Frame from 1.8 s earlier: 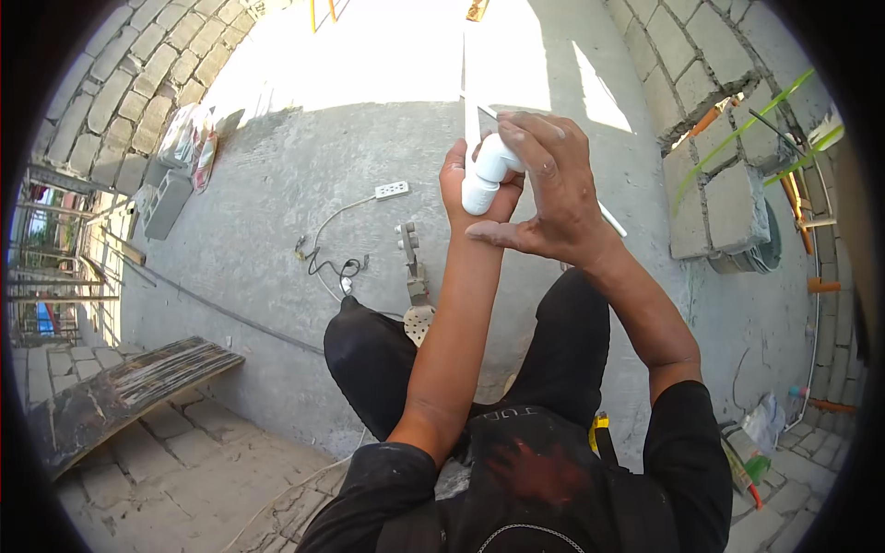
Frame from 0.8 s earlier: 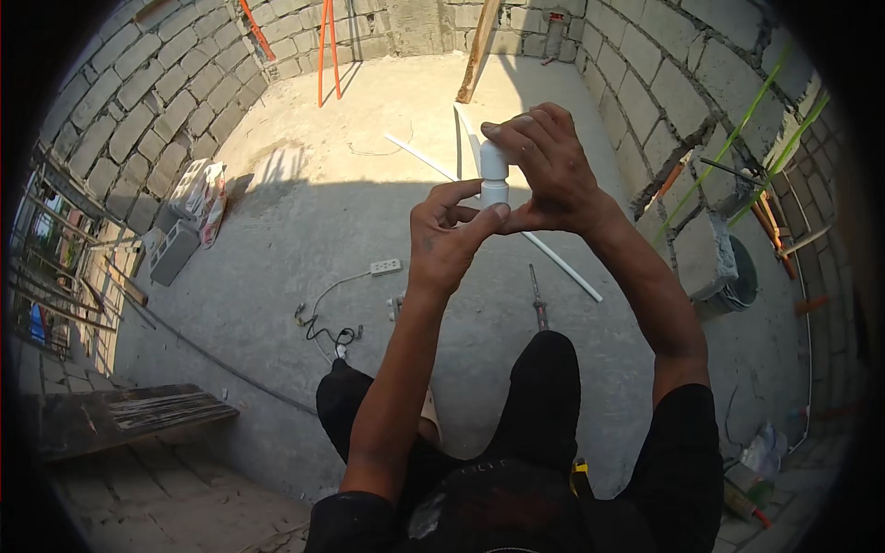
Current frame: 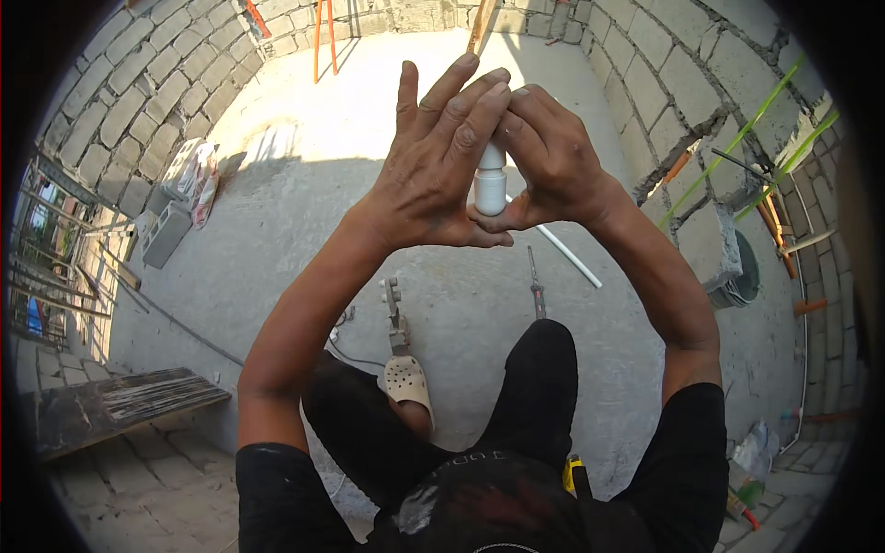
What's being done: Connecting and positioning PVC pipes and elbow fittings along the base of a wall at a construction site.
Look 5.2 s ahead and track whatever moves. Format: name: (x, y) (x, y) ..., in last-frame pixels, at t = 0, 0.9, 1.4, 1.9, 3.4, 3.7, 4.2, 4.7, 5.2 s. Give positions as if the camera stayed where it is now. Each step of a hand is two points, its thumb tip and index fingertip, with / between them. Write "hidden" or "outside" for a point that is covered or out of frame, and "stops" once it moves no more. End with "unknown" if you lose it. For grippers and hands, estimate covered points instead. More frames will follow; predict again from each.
white PVC pipe with elbow fittings: (489, 177) (472, 194) (455, 196) (489, 153) (547, 186) (553, 186) stops
left hand: (515, 237)/(509, 84) (494, 214)/(505, 126) (477, 227)/(482, 130) (502, 189)/(502, 179) (573, 214)/(552, 201) (580, 215)/(557, 202) stops
right hand: (478, 189)/(483, 112) (461, 196)/(464, 137) (450, 196)/(442, 138) (498, 171)/(490, 94) (559, 195)/(537, 125) (567, 194)/(543, 123) (565, 192)/(545, 127) (565, 194)/(546, 125) (571, 190)/(550, 124)

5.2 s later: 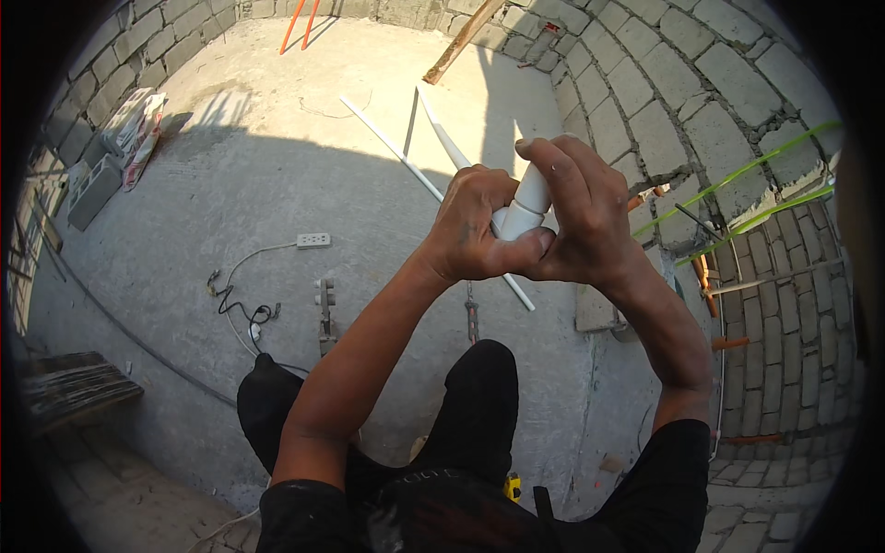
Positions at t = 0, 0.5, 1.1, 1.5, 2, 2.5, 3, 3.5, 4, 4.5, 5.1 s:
white PVC pipe with elbow fittings: (513, 214) (508, 215) (399, 156) (330, 118) (293, 236) (358, 247) (361, 262) stops
left hand: (538, 242)/(515, 228) (531, 244)/(509, 230) (424, 201)/(410, 182) (189, 155)/(274, 152) (173, 329)/(202, 344) (180, 318)/(255, 314) (182, 341)/(261, 335) (183, 337)/(262, 337) (191, 327)/(264, 338) (206, 326)/(262, 341) (195, 334)/(264, 320)
right hand: (528, 220)/(529, 152) (516, 220)/(525, 151) (439, 213)/(411, 85) (422, 150)/(429, 104) (382, 156)/(354, 162) (465, 143)/(428, 150) (468, 153)/(439, 166) (465, 159)/(438, 173) (461, 161)/(435, 175) (459, 159)/(425, 168) (468, 156)/(441, 174)

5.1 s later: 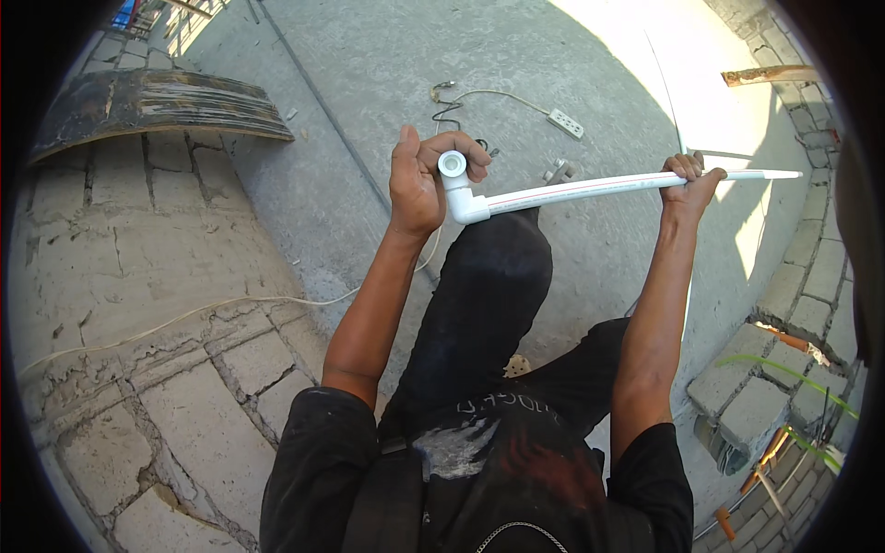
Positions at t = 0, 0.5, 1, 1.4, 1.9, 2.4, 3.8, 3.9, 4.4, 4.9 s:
white PVC pipe with elbow fittings: (597, 187) (598, 186) (599, 186) (599, 167) (603, 181) (641, 241) (813, 194) hidden hidden hidden
left hand: (400, 126)/(482, 162) (399, 126)/(481, 156) (395, 134)/(476, 141) (460, 201)/(462, 152) (457, 198)/(435, 135) (520, 305)/(502, 207) (667, 173)/(689, 120) (714, 132)/(732, 79) unknown
right hand: (728, 178)/(700, 171) (725, 177)/(699, 170) (724, 179)/(697, 171) (695, 173)/(684, 171) (707, 189)/(683, 164) (766, 202)/(749, 167) unknown

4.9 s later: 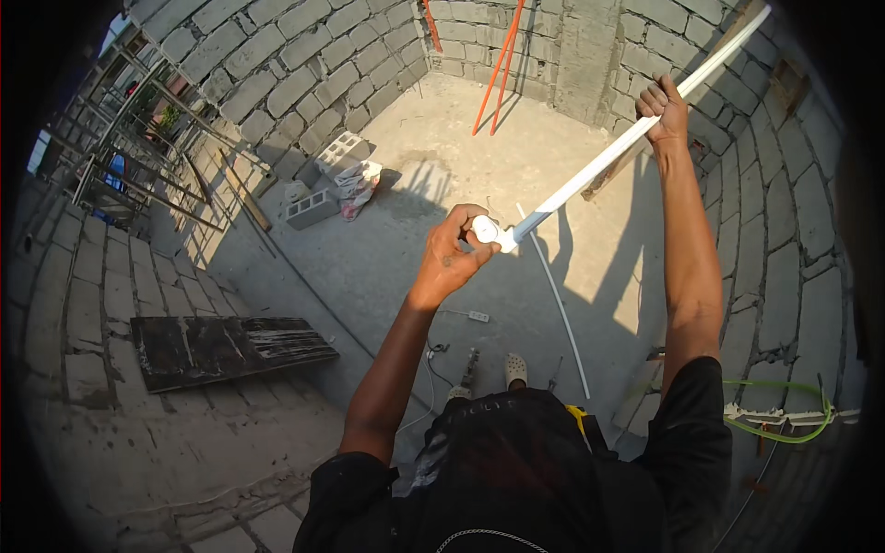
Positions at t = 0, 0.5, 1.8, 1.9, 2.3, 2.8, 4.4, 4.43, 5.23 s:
white PVC pipe with elbow fittings: (608, 156) (592, 166) (577, 176) (576, 176) (571, 176) (588, 182) (599, 437) (592, 436) (523, 436)
left hand: (495, 247)/(487, 221) (502, 262)/(490, 237) (498, 286)/(485, 263) (499, 286)/(486, 263) (500, 287)/(486, 262) (481, 320)/(459, 285) (454, 346)/(452, 348) (452, 342)/(455, 347) (531, 412)/(519, 439)
right hand: (665, 74)/(656, 78) (638, 62)/(628, 66) (606, 77)/(598, 82) (605, 77)/(597, 81) unknown

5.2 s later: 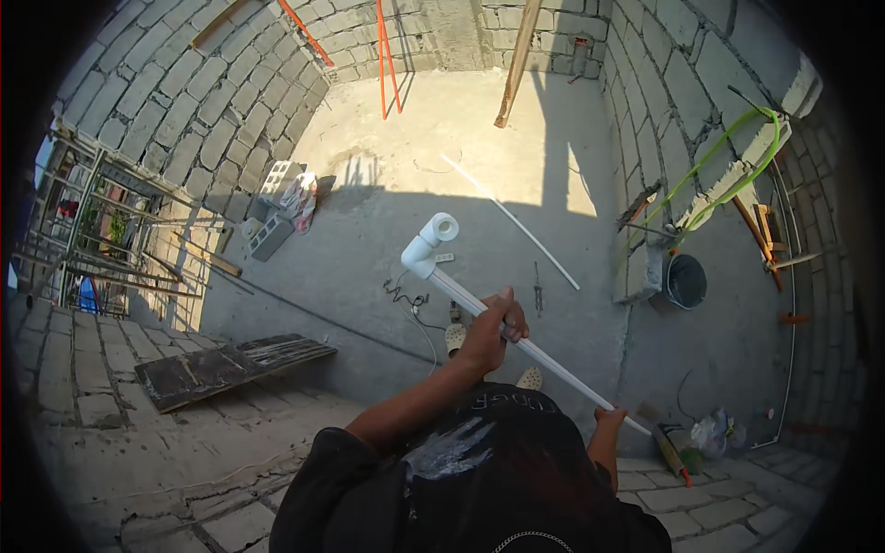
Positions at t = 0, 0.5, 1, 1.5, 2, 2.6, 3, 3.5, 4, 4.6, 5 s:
white PVC pipe with elbow fittings: (526, 346) (559, 368) (570, 379) (582, 380) (587, 385) (597, 403) (602, 399) (589, 388) (597, 360) (665, 338) (687, 302)
left hand: (492, 284)/(498, 318) (337, 301)/(348, 304) (431, 358)/(412, 344) (395, 374)/(392, 373) (397, 417)/(395, 424) (430, 398)/(429, 404) (427, 426)/(427, 433) (399, 362)/(408, 370) (430, 323)/(431, 330) (484, 318)/(470, 318) (595, 350)/(574, 350)
right hand: (627, 409)/(613, 400) (652, 386)/(636, 370) (631, 365)/(610, 363) (641, 375)/(621, 372) (647, 382)/(627, 380) (662, 385)/(641, 382) (671, 375)/(648, 374) (645, 373)/(623, 371) (624, 355)/(601, 350) (699, 337)/(685, 330) (733, 312)/(727, 308)

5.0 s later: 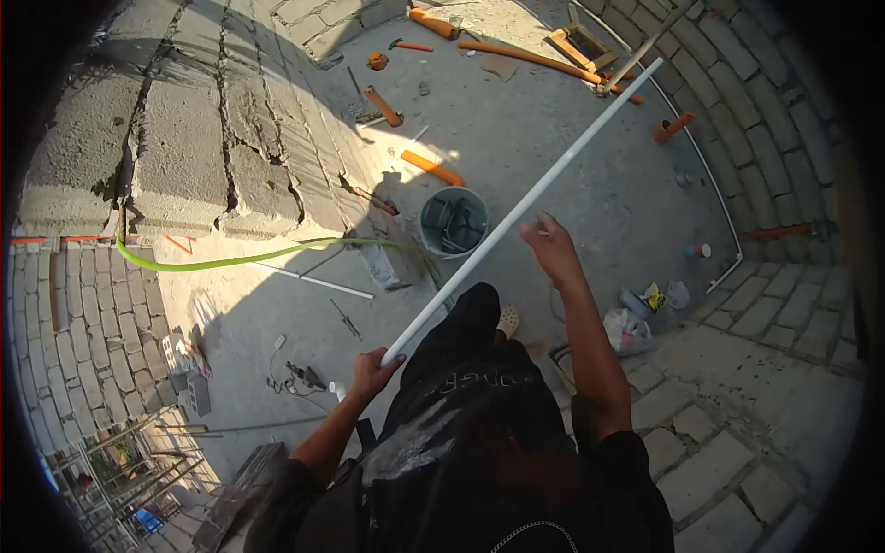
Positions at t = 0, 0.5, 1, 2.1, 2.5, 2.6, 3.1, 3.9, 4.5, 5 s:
white PVC pipe with elbow fittings: (498, 232) (402, 173) (379, 145) (400, 170) (409, 157) (415, 145) (409, 162) (403, 141) (387, 137) (373, 137)
left hand: (403, 358)/(389, 366) (423, 283)/(420, 304) (412, 269)/(414, 291) (520, 237)/(533, 247) (521, 263)/(521, 275) (517, 239)/(521, 252) (515, 240)/(521, 259) (463, 182)/(474, 204) (427, 185)/(438, 204) (405, 181)/(414, 196)
right hand: (534, 231)/(532, 225) (711, 202)/(712, 194) outside unknown

